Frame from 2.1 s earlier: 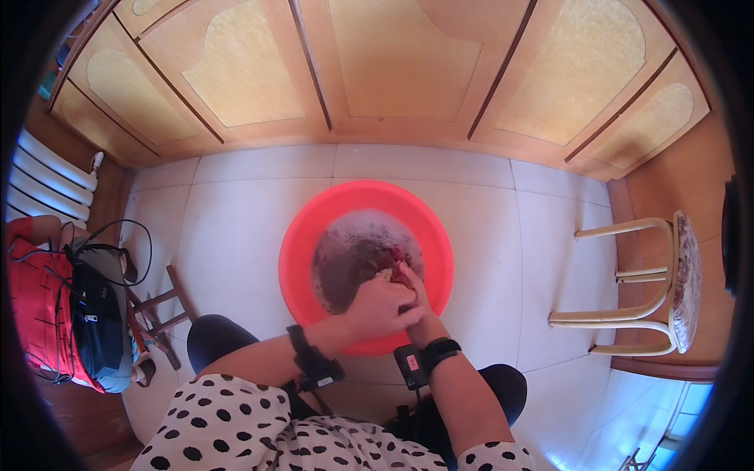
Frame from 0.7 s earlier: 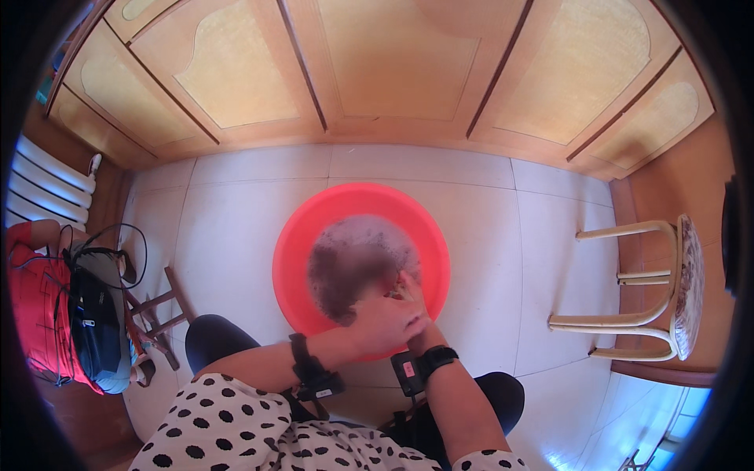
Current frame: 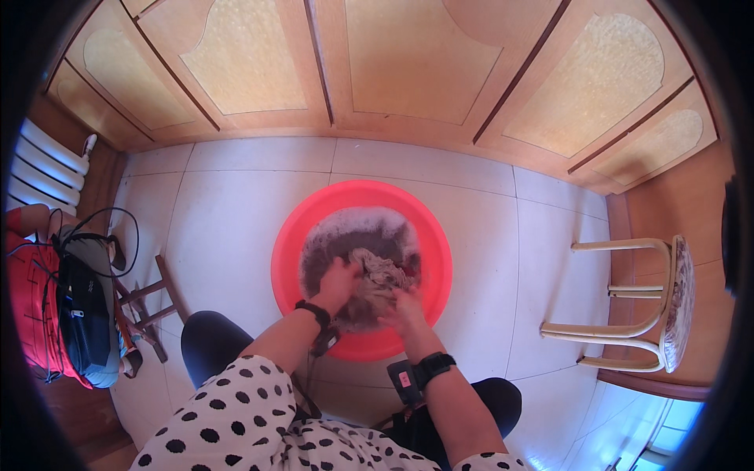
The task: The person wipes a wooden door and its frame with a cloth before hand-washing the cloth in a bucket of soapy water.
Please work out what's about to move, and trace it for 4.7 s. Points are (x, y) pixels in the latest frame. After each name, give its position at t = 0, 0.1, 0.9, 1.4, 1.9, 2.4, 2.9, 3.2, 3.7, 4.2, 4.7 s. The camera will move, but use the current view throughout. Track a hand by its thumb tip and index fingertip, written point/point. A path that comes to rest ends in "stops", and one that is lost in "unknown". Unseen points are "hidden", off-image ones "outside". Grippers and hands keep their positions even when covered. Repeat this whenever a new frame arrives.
beige and red cloth: (375, 280) (375, 284) (348, 274) (370, 265) (374, 269) (382, 263) (378, 261) (375, 263) (375, 247) (382, 258) (376, 281)
left hand: (351, 269)/(345, 268) (355, 284)/(350, 279) (346, 227)/(347, 229) (361, 232)/(364, 225) (357, 245)/(363, 240) (375, 259)/(373, 249) (369, 248)/(372, 243) (354, 232)/(357, 232) (362, 233)/(367, 224) (360, 235)/(372, 230) (374, 248)/(391, 252)
right hand: (390, 288)/(402, 283) (389, 292)/(402, 288) (368, 263)/(353, 256) (387, 262)/(366, 256) (381, 271)/(384, 250) (404, 249)/(392, 243) (396, 247)/(397, 235) (380, 262)/(389, 247) (401, 241)/(395, 230) (392, 253)/(401, 232) (372, 274)/(374, 261)

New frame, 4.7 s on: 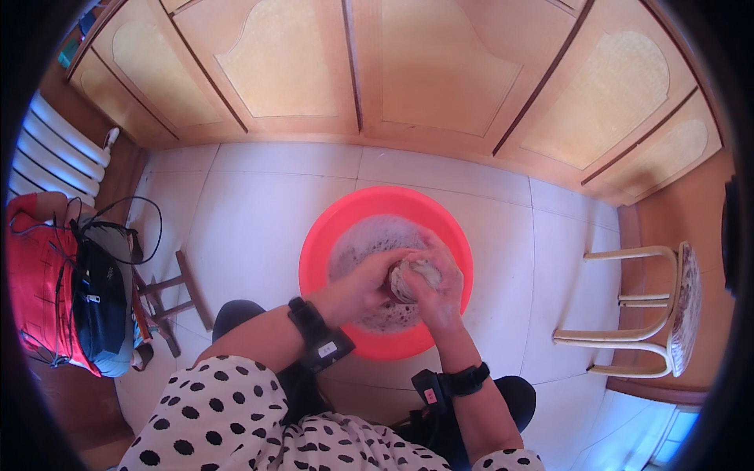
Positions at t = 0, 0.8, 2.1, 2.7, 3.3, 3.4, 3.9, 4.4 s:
beige and red cloth: (411, 279) (410, 291) (423, 244) (414, 269) (429, 275) (438, 269) (421, 282) (412, 306)
left hand: (410, 249)/(424, 254) (426, 265)/(437, 272) (410, 213)/(419, 221) (414, 230)/(427, 231) (429, 240)/(436, 258) (426, 235)/(439, 242) (423, 244)/(426, 256) (434, 277)/(431, 288)
right hand: (409, 272)/(412, 259) (414, 289)/(418, 282) (438, 246)/(461, 230) (410, 280)/(422, 256) (434, 277)/(440, 261) (454, 261)/(463, 248) (413, 284)/(421, 274) (399, 310)/(405, 303)

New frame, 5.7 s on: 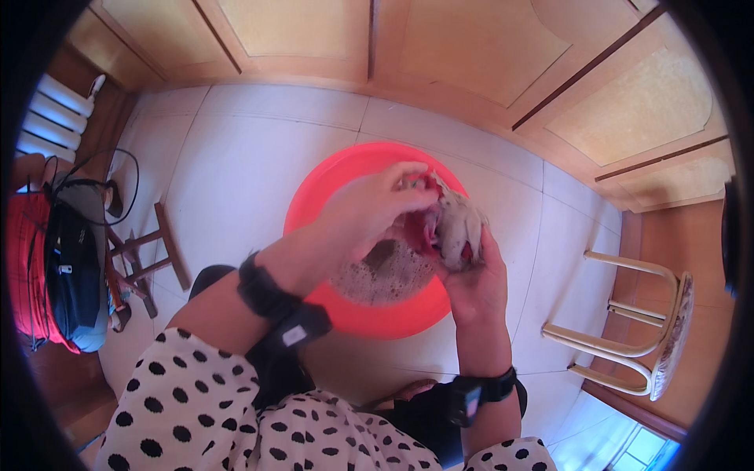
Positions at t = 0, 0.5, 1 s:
beige and red cloth: (445, 224) (425, 246) (378, 341)
left hand: (428, 191)/(428, 181) (402, 251)/(404, 218) (352, 371)/(369, 304)
right hand: (484, 229)/(472, 215) (449, 260)/(464, 239) (369, 364)/(415, 328)

